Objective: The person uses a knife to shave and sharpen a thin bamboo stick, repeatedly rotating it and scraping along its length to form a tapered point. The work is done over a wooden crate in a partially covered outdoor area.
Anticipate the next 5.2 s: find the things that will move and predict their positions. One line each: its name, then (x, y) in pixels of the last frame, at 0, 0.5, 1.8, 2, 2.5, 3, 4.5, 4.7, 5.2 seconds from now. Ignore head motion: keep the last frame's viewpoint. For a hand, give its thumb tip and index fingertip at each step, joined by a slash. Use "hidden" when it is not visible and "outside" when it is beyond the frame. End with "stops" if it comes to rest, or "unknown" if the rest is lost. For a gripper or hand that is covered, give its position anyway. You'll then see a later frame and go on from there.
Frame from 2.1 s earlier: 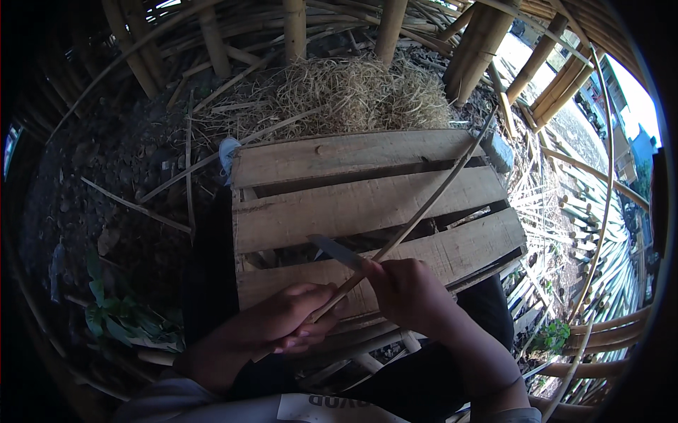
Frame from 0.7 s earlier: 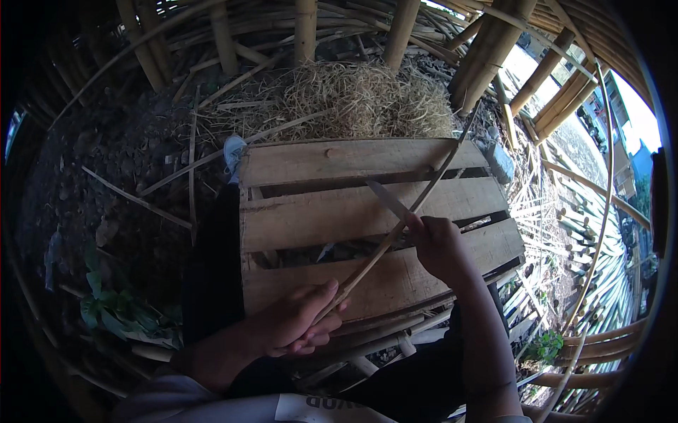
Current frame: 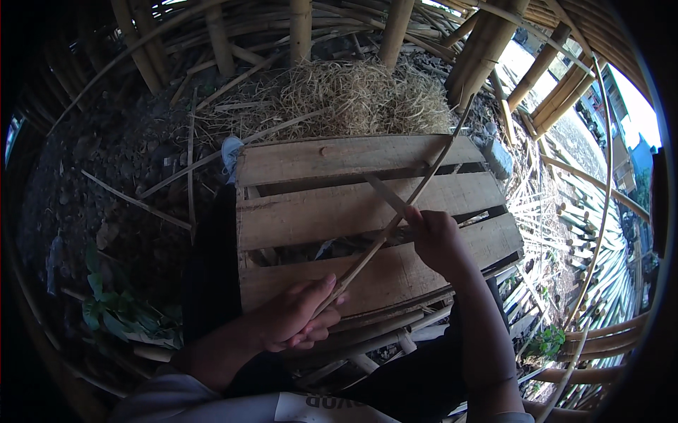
knife with pink handle: (399, 205) (397, 210) (379, 221) (384, 218) (380, 220) (379, 219) (350, 234) (362, 225) (378, 217)
thin bamboo stick: (396, 221) (391, 218) (390, 220) (388, 219) (386, 220) stops
left hand: (332, 272)/(339, 307) (324, 272)/(331, 307) (326, 270)/(332, 306) (322, 268)/(329, 304) (319, 267)/(331, 302) (315, 271)/(326, 302) (317, 265)/(323, 298) (318, 267)/(325, 301) (317, 267)/(330, 304)
right hand: (407, 215)/(411, 236) (411, 221)/(416, 238) (399, 226)/(406, 249) (393, 227)/(399, 249) (394, 228)/(395, 244) (392, 228)/(396, 253) (382, 224)/(385, 243) (374, 236)/(378, 253) (382, 235)/(385, 253)

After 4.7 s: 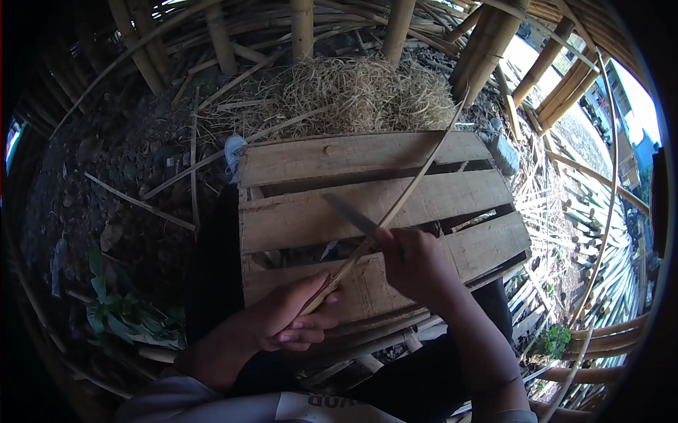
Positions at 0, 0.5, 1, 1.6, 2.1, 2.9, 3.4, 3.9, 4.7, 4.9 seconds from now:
knife with pink handle: (367, 226) (383, 217) (364, 230) (409, 231) (496, 196) (419, 195) (349, 237) (345, 249) (355, 243) (409, 209)
thin bamboo stick: (387, 221) (386, 221) (383, 219) (376, 214) (371, 222) (259, 251) (275, 278) (276, 293) (279, 290) (276, 287)
left hand: (321, 271)/(329, 305) (320, 271)/(334, 308) (345, 290)/(359, 316) (359, 235)/(371, 175) (356, 226)/(359, 201) (338, 234)/(318, 234) (316, 272)/(307, 272) (315, 280)/(312, 277) (334, 271)/(313, 275) (335, 269)/(313, 272)
right hand: (378, 238)/(383, 254) (387, 236)/(390, 254) (361, 251)/(372, 264) (416, 263)/(422, 270) (501, 222)/(479, 228) (439, 211)/(437, 216) (360, 260)/(373, 263) (355, 262)/(373, 266) (378, 256)/(389, 259) (414, 229)/(422, 235)

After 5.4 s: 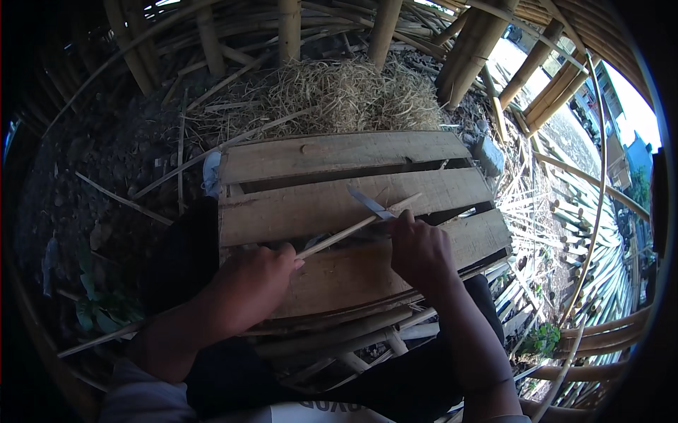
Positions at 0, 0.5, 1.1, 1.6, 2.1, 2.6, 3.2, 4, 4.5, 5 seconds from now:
knife with pink handle: (380, 210) (379, 207) (354, 221) (350, 225) (383, 199) (381, 198) (347, 210) (387, 193) (384, 202) (383, 203)
thin bamboo stick: (249, 279) (249, 279) (251, 273) (250, 274) (250, 272) (248, 270) (247, 265) (252, 266) (249, 274) (248, 274)
left hand: (300, 262)/(281, 267) (300, 260)/(280, 266) (300, 256)/(283, 263) (301, 255)/(284, 261) (300, 252)/(283, 259) (301, 250)/(284, 257) (302, 246)/(285, 255) (302, 249)/(285, 256) stops
right hand: (380, 229)/(394, 236) (376, 230)/(386, 233) (367, 241)/(379, 243) (379, 226)/(392, 228) (382, 219)/(395, 226) (374, 223)/(388, 232) (368, 222)/(379, 227) (380, 214)/(393, 225) (391, 217)/(399, 226) (389, 214)/(398, 235)

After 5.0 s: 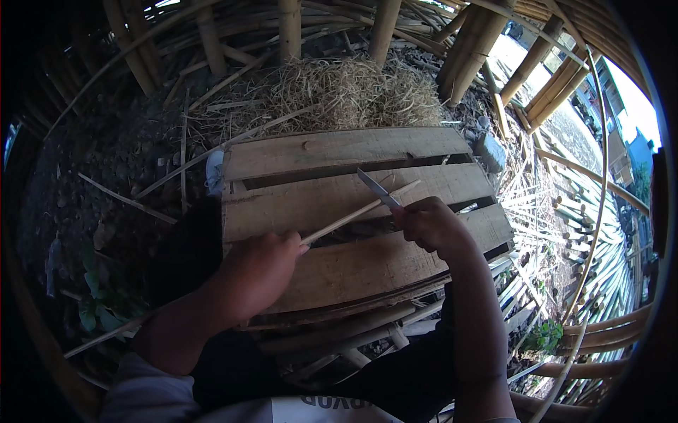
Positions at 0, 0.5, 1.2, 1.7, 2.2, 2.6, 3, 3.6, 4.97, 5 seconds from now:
knife with pink handle: (387, 198) (386, 196) (386, 198) (380, 196) (402, 179) (410, 167) (411, 162) (425, 199) (392, 176) (392, 176)
thin bamboo stick: (252, 270) (252, 268) (250, 270) (248, 271) (250, 270) (253, 269) (249, 268) (243, 264) (237, 245) (238, 245)
left hand: (303, 248)/(287, 256) (304, 246)/(287, 253) (303, 250)/(285, 258) (299, 250)/(283, 258) (300, 252)/(282, 260) (300, 252)/(282, 260) (299, 249)/(282, 256) (286, 246)/(270, 253) (199, 205)/(193, 202) (199, 208)/(192, 204)
right hand: (393, 209)/(401, 230) (397, 208)/(404, 220) (394, 211)/(399, 234) (386, 207)/(398, 231) (401, 193)/(411, 210) (388, 193)/(401, 198) (389, 186)/(396, 197) (421, 231)/(420, 224) (391, 197)/(397, 191) (392, 197)/(398, 191)

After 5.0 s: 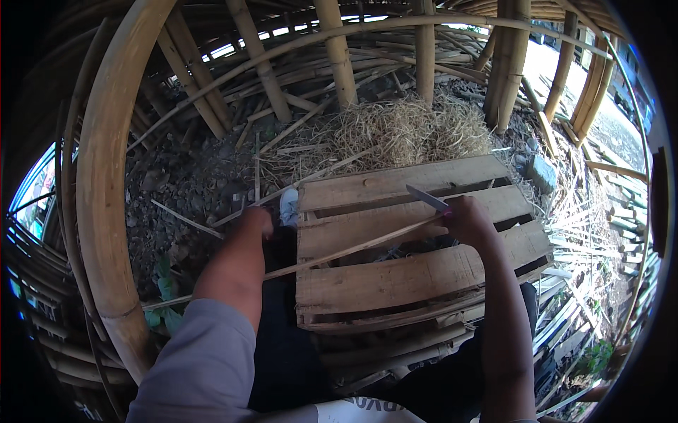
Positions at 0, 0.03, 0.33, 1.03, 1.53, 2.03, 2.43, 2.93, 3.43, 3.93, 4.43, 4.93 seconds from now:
knife with pink handle: (438, 204) (438, 204) (437, 202) (444, 195) (457, 189) (428, 281) (443, 245) (441, 255) (455, 216) (389, 232) (376, 243) (373, 243)
thin bamboo stick: (307, 264) (308, 264) (306, 257) (336, 232) (358, 206) (318, 225) (315, 244) (308, 251) (311, 257) (323, 268) (325, 275) (322, 275)
left hand: (274, 234)/(268, 232) (274, 237)/(267, 234) (273, 216)/(267, 211) (358, 193)/(340, 197) (362, 222)/(362, 212) (359, 213)/(353, 213) (353, 229)/(344, 233) (345, 237)/(334, 242) (348, 245)/(336, 251) (365, 250)/(351, 262) (361, 262)/(357, 266) (367, 257)/(360, 265)
right hand: (438, 222)/(443, 217) (438, 223)/(443, 217) (436, 219)/(442, 213) (443, 211)/(451, 207) (465, 205)/(470, 190) (444, 273)/(438, 265) (446, 251)/(445, 246) (442, 264)/(441, 257) (462, 231)/(463, 227) (397, 247)/(403, 247) (381, 254)/(393, 264) (385, 255)/(391, 250)

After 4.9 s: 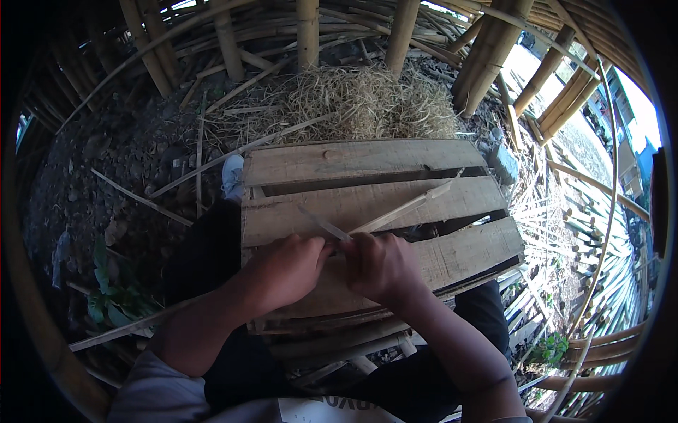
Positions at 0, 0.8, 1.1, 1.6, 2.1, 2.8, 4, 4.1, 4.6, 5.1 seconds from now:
knife with pink handle: (336, 232) (383, 206) (365, 221) (400, 200) (420, 191) (398, 206) (478, 193) (473, 187) (393, 205) (411, 200)
left hand: (328, 248)/(318, 255) (331, 246)/(314, 258) (331, 248)/(314, 259) (333, 246)/(315, 257) (338, 242)/(320, 254) (333, 243)/(315, 254) (327, 245)/(309, 257) stops
right hand: (349, 246)/(358, 241) (393, 217)/(406, 226) (381, 228)/(396, 239) (411, 210)/(424, 224) (421, 203)/(432, 216) (406, 225)/(415, 229) (478, 209)/(484, 220) (469, 206)/(476, 217) (416, 214)/(422, 215) (428, 212)/(440, 217)

